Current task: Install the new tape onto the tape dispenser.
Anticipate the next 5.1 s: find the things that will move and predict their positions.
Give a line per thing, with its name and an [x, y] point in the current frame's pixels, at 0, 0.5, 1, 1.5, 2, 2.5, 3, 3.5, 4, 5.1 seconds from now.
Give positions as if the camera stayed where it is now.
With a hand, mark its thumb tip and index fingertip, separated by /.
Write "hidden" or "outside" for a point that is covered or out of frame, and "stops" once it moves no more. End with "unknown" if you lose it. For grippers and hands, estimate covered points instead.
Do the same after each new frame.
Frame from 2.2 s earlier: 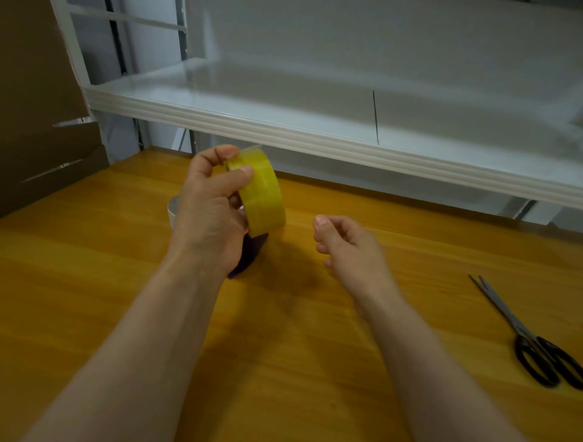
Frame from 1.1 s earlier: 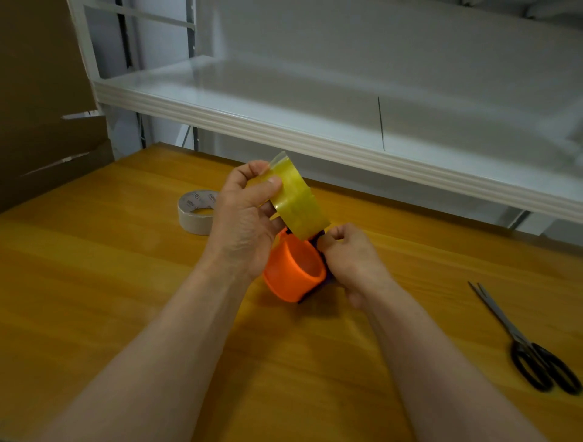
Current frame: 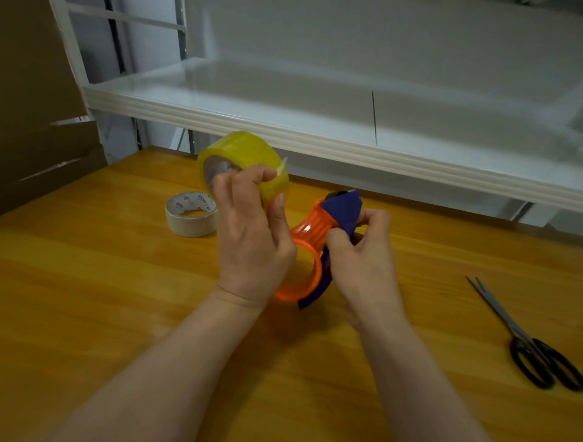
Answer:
yellowish clear packing tape roll: [242, 167] [239, 175] [241, 179] [239, 178] [239, 174] [240, 175] [302, 209] [315, 202] [312, 203] [295, 250]
blue and orange tape dispenser: [315, 246] [317, 260] [317, 266] [314, 263] [314, 239] [318, 237] [380, 212] [370, 223] [346, 226] [331, 243]
left hand: [269, 195]/[260, 175] [261, 194]/[250, 175] [265, 197]/[253, 178] [261, 195]/[249, 177] [269, 193]/[258, 174] [269, 188]/[253, 168] [304, 195]/[299, 171] [313, 212]/[318, 180] [323, 215]/[321, 185] [300, 196]/[308, 199]
right hand: [326, 228]/[343, 215] [306, 249]/[310, 229] [306, 246]/[304, 227] [312, 250]/[299, 227] [346, 216]/[313, 209] [322, 242]/[313, 212] [381, 216]/[386, 194] [361, 219]/[356, 188] [352, 232]/[356, 182] [331, 243]/[324, 216]

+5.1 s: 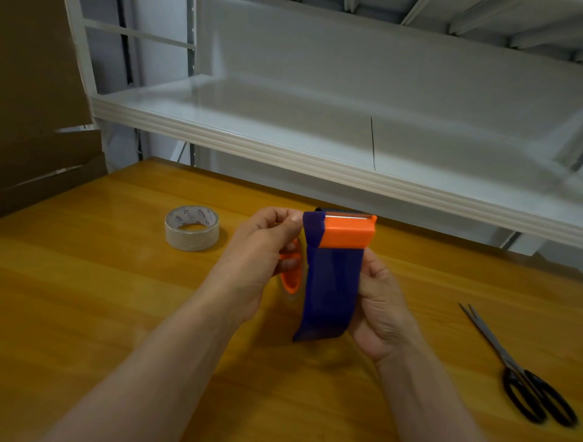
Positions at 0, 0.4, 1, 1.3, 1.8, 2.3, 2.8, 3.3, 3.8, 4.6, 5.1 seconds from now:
yellowish clear packing tape roll: [294, 271] [308, 237] [321, 224] [312, 211] [344, 218] [354, 239] [351, 239] [340, 246] [325, 230] [336, 227] [324, 212]
blue and orange tape dispenser: [332, 269] [341, 264] [351, 247] [339, 250] [354, 252] [370, 280] [366, 281] [353, 282] [342, 264] [350, 262] [337, 246]
left hand: [302, 218]/[309, 221] [282, 204]/[293, 212] [352, 267]/[335, 204] [342, 265]/[352, 225] [343, 278]/[362, 246] [351, 307]/[379, 289] [352, 308]/[375, 291] [333, 303]/[358, 294] [342, 287]/[347, 263] [362, 290]/[363, 265] [345, 267]/[354, 247]
right hand: [330, 266]/[323, 239] [325, 266]/[332, 222] [346, 249]/[353, 212] [340, 257]/[354, 218] [384, 242]/[378, 216] [378, 239]/[384, 236] [371, 241]/[377, 222] [369, 246]/[368, 253] [361, 214]/[358, 224] [345, 201]/[354, 200] [342, 198]/[348, 200]

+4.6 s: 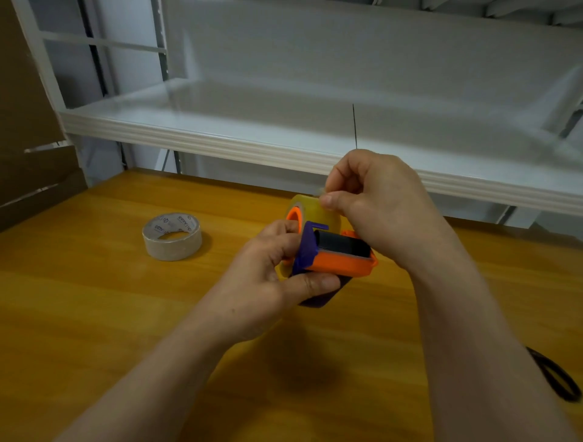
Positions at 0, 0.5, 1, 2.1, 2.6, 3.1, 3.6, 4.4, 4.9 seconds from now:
yellowish clear packing tape roll: [310, 221] [294, 207] [286, 203] [285, 199] [275, 196] [273, 197] [274, 192] [283, 192] [282, 186]
blue and orange tape dispenser: [325, 257] [310, 242] [308, 239] [305, 229] [303, 225] [298, 224] [296, 220] [305, 225] [299, 219]
left hand: [339, 285]/[341, 258] [319, 263]/[328, 241] [317, 259]/[321, 239] [307, 250]/[309, 231] [310, 250]/[302, 231] [303, 245]/[299, 230] [299, 237]/[297, 222] [306, 246]/[304, 232] [300, 237]/[309, 214]
right hand: [319, 193]/[326, 191] [312, 190]/[317, 192] [310, 191]/[316, 191] [323, 173]/[334, 175] [318, 174]/[330, 176] [317, 174]/[322, 167] [319, 171]/[308, 168] [332, 162]/[319, 158] [326, 178]/[310, 174]

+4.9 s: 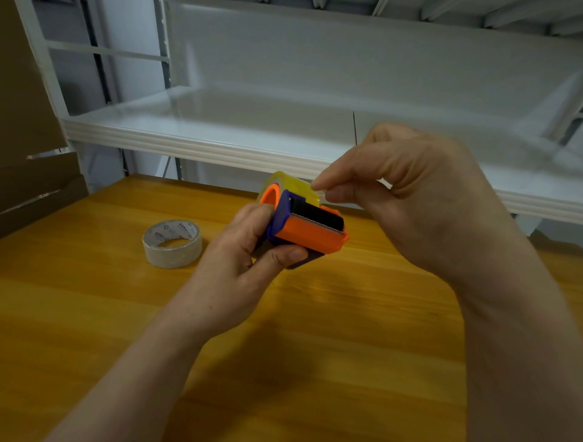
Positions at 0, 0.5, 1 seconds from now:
right hand: [329, 187]/[313, 183] [341, 186]/[321, 187] [345, 188]/[324, 191]

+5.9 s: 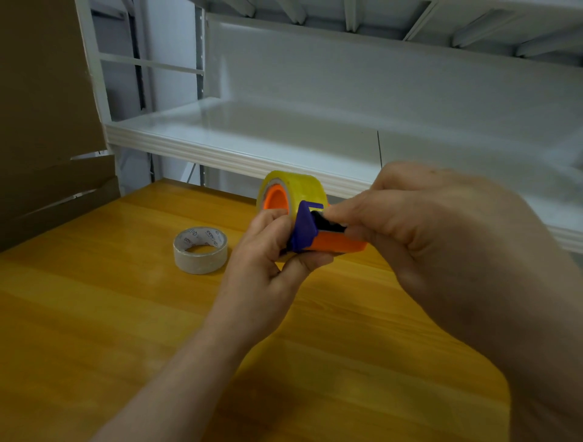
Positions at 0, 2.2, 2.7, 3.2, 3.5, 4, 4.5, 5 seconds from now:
yellowish clear packing tape roll: [290, 200] hidden hidden hidden [261, 283] [258, 282] hidden hidden
blue and orange tape dispenser: [310, 230] [288, 247] [287, 265] [283, 260] [287, 256] [280, 249] [289, 247] [289, 245]
left hand: [329, 250]/[325, 229] [291, 229]/[301, 226] [245, 194]/[300, 233] [271, 210]/[294, 230] [281, 204]/[295, 225] [267, 201]/[284, 221] [252, 198]/[280, 215] [248, 197]/[276, 218]

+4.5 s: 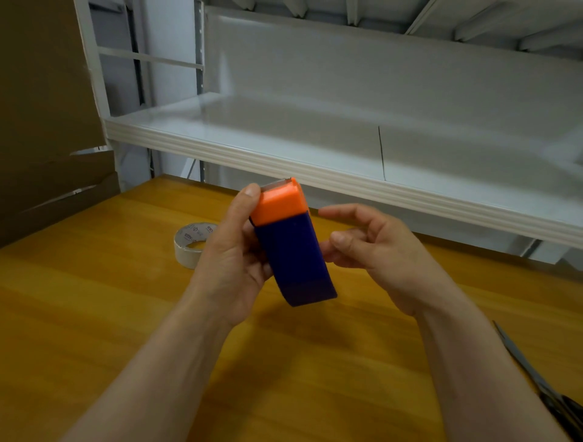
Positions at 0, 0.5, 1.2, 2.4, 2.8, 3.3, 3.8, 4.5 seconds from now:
yellowish clear packing tape roll: hidden hidden [294, 267] [353, 279] [359, 295] [362, 317] [357, 326] [352, 316]
blue and orange tape dispenser: [291, 242] [291, 240] [297, 226] [339, 245] [342, 261] [334, 280] [328, 292] [321, 295]
left hand: [253, 193]/[281, 210] [249, 192]/[277, 213] [264, 197]/[281, 196] [282, 218]/[294, 213] [282, 233]/[292, 230] [278, 265]/[282, 269] [273, 287]/[281, 291] [260, 281]/[275, 287]
right hand: [332, 236]/[322, 214] [303, 262]/[304, 238] [311, 246]/[311, 228] [348, 243]/[346, 234] [341, 246]/[342, 229] [326, 291]/[333, 256] [329, 319]/[322, 265] [320, 289]/[316, 268]

